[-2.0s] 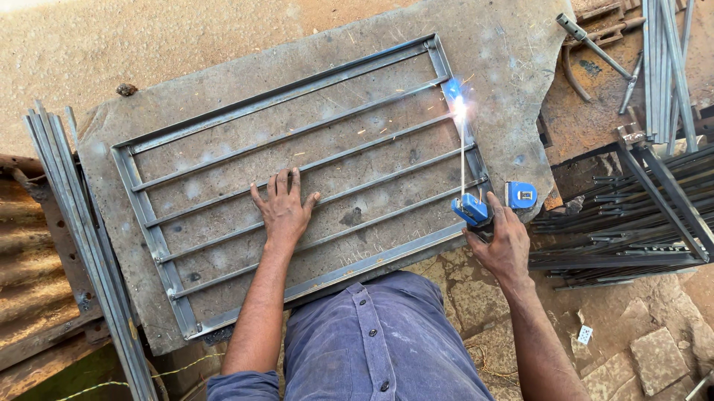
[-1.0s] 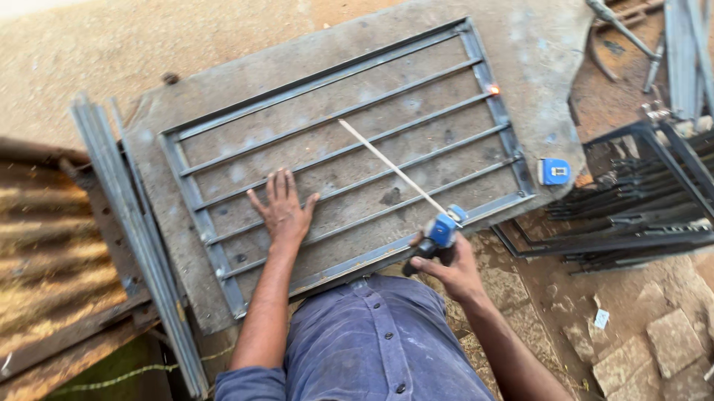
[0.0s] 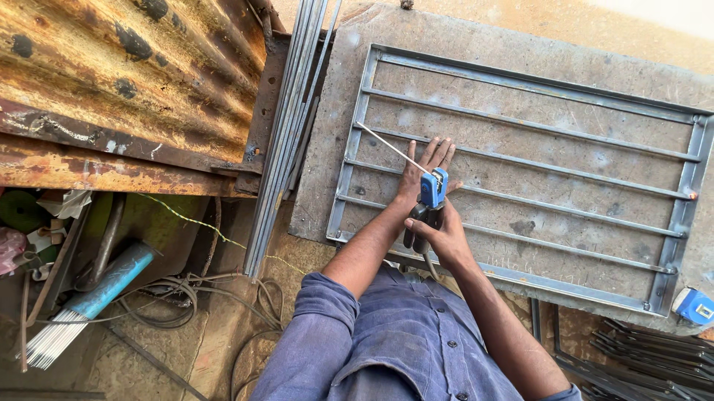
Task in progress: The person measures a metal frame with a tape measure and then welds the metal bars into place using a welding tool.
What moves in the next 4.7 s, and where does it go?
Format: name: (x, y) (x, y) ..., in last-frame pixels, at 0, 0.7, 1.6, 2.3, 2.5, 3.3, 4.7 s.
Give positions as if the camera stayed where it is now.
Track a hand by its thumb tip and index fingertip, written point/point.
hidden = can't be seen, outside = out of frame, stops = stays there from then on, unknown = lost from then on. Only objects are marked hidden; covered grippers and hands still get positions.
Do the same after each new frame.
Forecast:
blue and black welding electrode holder: (430, 203) (424, 204) (421, 203) (421, 200) (421, 201) (628, 298) (651, 257)
left hand: (459, 186)/(452, 145) (462, 186)/(455, 144) (462, 185)/(453, 144) (462, 184)/(453, 144) (462, 184)/(453, 144) (460, 173)/(443, 147) (487, 162)/(482, 122)
right hand: (409, 224)/(420, 202) (405, 225)/(418, 199) (402, 225)/(416, 198) (403, 224)/(414, 196) (402, 223)/(413, 193) (603, 300)/(616, 284) (623, 256)/(658, 251)

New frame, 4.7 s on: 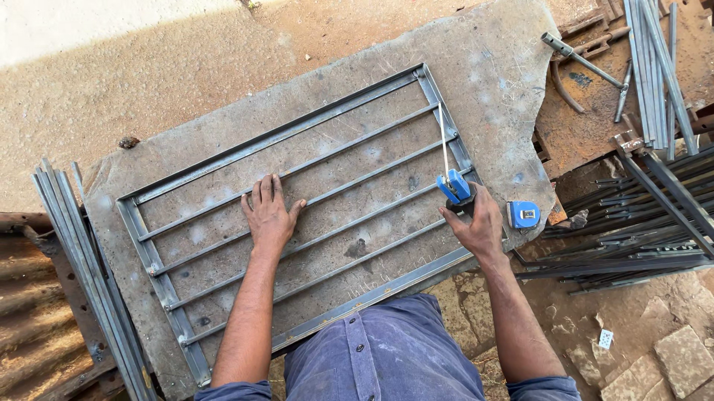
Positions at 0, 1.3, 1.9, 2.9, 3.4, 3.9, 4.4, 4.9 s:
blue and black welding electrode holder: (460, 195) (456, 192) (452, 192) (450, 194) (455, 193) (587, 213) (593, 221) (586, 232)
right hand: (441, 209)/(462, 186) (438, 206)/(460, 184) (435, 206)/(457, 184) (434, 206)/(460, 181) (434, 204)/(459, 180) (601, 217)/(576, 203) (568, 216)/(581, 217) (558, 236)/(587, 230)

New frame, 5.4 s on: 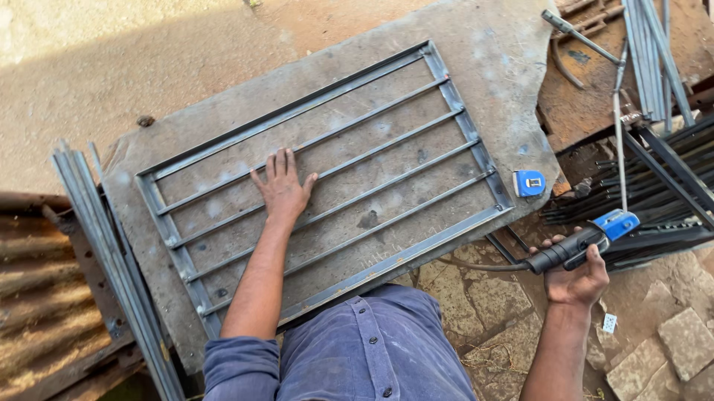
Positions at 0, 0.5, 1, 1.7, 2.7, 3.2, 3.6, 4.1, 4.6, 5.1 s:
blue and black welding electrode holder: (583, 241) (406, 216) (284, 222) (332, 56) (303, 105) stops
blue tape measure: (529, 183) (529, 183) (529, 183) (529, 183) (530, 167) (541, 150) (297, 200) (248, 263) (251, 273) (231, 248)
left hand: (316, 176)/(288, 150) (308, 180)/(280, 154) (308, 185)/(278, 158) (307, 191)/(275, 163) (266, 211)/(233, 191) (232, 248)/(195, 232) (255, 235)/(244, 212) (233, 245)/(227, 240) (202, 226)/(191, 220) (203, 219)/(196, 210)
right hand: (591, 251)/(578, 231) (419, 237)/(405, 201) (288, 253)/(296, 214) (341, 93)/(344, 45) (530, 166)/(555, 150) (544, 158)/(578, 131) (329, 194)/(329, 174) (267, 267)/(268, 247) (262, 273)/(265, 266) (248, 250)/(251, 248)

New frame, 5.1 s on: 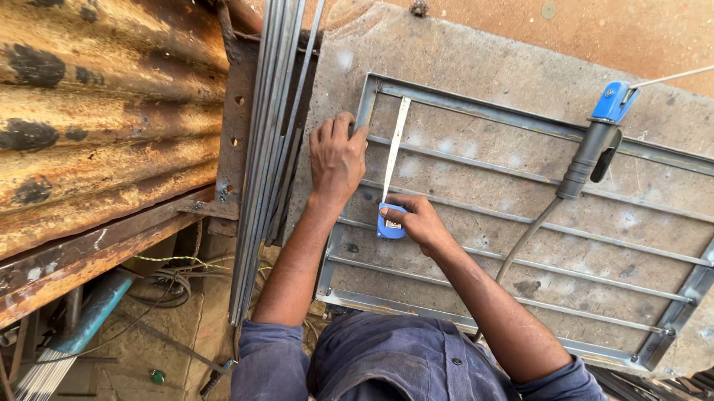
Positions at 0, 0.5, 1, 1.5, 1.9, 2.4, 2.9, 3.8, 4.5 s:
blue and black welding electrode holder: (594, 139) (594, 139) (594, 139) (594, 139) (594, 139) (594, 139) (594, 139) (594, 139) (620, 120)
blue tape measure: (392, 221) (377, 262) (383, 255) (383, 253) (389, 256) (484, 248) (493, 256) stops
left hand: (364, 144)/(364, 130) (367, 143)/(368, 132) (373, 136)/(381, 131) (378, 130)/(381, 132) (380, 130)/(382, 133) (381, 127)/(381, 133) (377, 130)/(374, 139) (464, 176)/(447, 132) (463, 175)/(450, 134)
right hand: (382, 211)/(378, 204) (368, 256)/(370, 240) (373, 247)/(376, 236) (372, 244)/(375, 234) (377, 250)/(378, 234) (457, 231)/(458, 217) (451, 186)/(480, 147) (549, 142)/(576, 129) (596, 137)/(635, 121)

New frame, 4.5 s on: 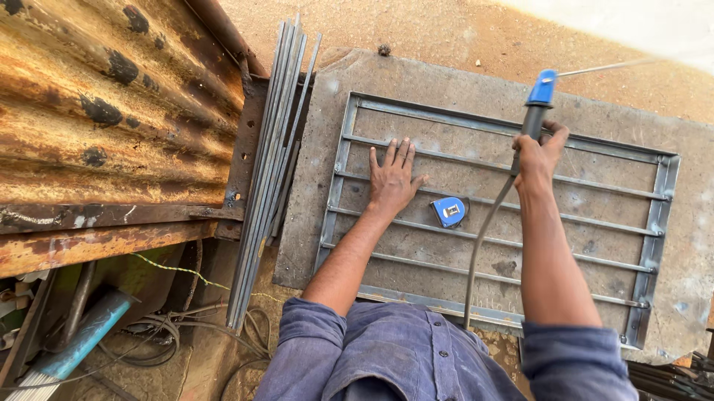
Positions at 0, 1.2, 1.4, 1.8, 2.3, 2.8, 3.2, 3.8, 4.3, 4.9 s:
blue and black welding electrode holder: (533, 120) (416, 201) (412, 204) (412, 204) (412, 204) (411, 204) (415, 205) (412, 204) (412, 204) (416, 198)
right hand: (522, 137)/(547, 123) (399, 232)/(414, 205) (396, 234)/(412, 204) (396, 234)/(410, 209) (396, 234)/(410, 211) (395, 233)/(409, 210) (397, 230)/(410, 211) (397, 233)/(410, 210) (395, 231)/(409, 211) (399, 227)/(413, 210)

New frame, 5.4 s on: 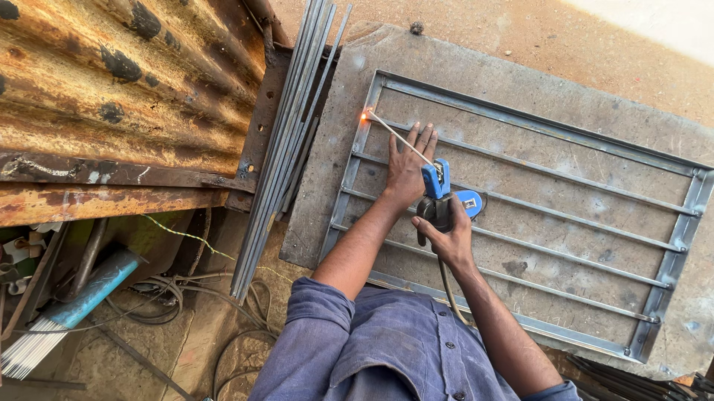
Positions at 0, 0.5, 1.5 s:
blue and black welding electrode holder: (436, 194) (432, 194) (495, 218)
right hand: (415, 219)/(432, 203) (411, 221)/(427, 202) (477, 226)/(490, 211)

